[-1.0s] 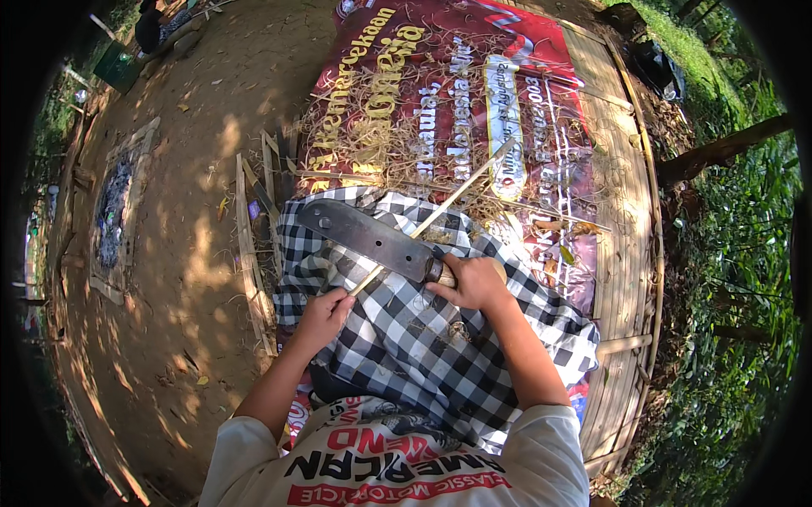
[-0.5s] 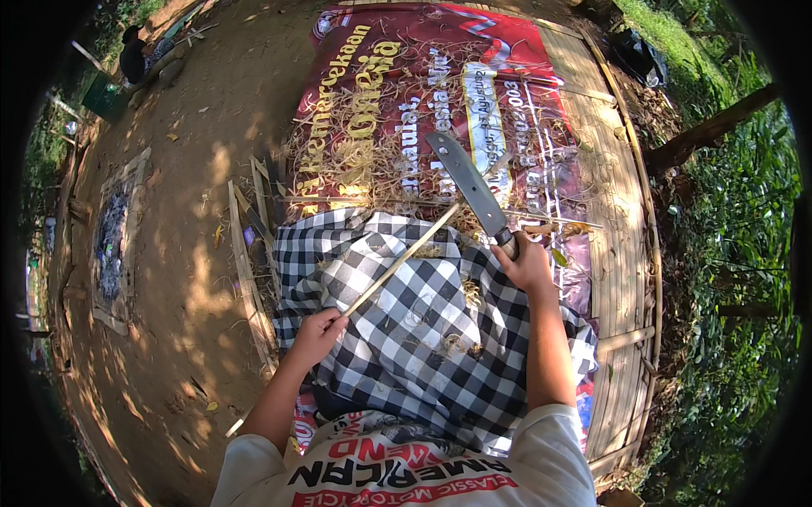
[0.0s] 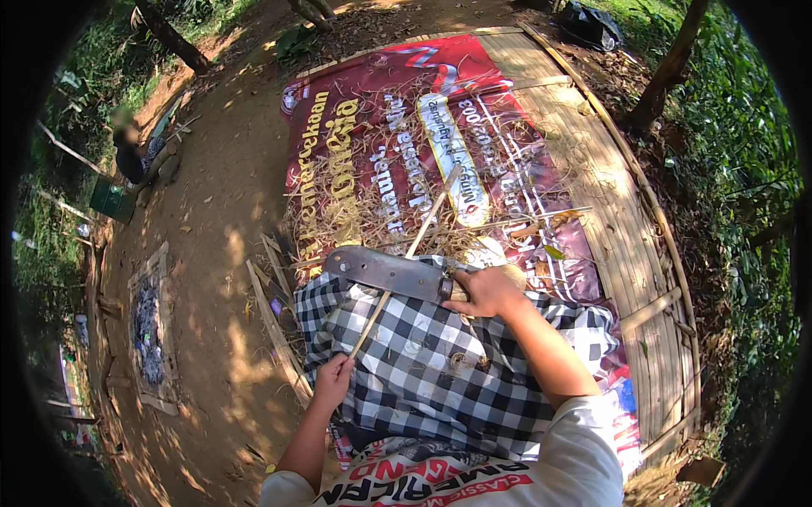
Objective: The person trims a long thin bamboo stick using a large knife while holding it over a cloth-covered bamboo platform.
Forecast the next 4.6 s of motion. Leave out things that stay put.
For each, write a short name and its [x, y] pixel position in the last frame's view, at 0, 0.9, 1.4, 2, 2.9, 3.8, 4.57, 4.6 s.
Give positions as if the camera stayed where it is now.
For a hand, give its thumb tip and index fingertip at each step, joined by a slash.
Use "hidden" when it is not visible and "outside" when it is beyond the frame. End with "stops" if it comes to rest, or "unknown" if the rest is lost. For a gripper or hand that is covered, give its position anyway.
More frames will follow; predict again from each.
large knife with wooden handle: [419, 280] [490, 207] [497, 204] [554, 201] [548, 211] [512, 223] [439, 278] [441, 280]
long thin bamboo stick: [360, 342] [359, 339] [337, 290] [322, 214] [406, 214] [462, 237] stops
left hand: [351, 362]/[349, 369] [351, 362]/[349, 372] [320, 314]/[319, 316] [359, 212]/[354, 209] [424, 226]/[432, 216] [420, 286]/[413, 264] [438, 324]/[440, 310] [441, 324]/[442, 311]
right hand: [450, 303]/[466, 275] [491, 247]/[514, 243] [498, 234]/[514, 244] [527, 212]/[531, 221] [522, 219]/[517, 213] [493, 247]/[497, 240] [430, 339]/[444, 312] [434, 347]/[447, 317]

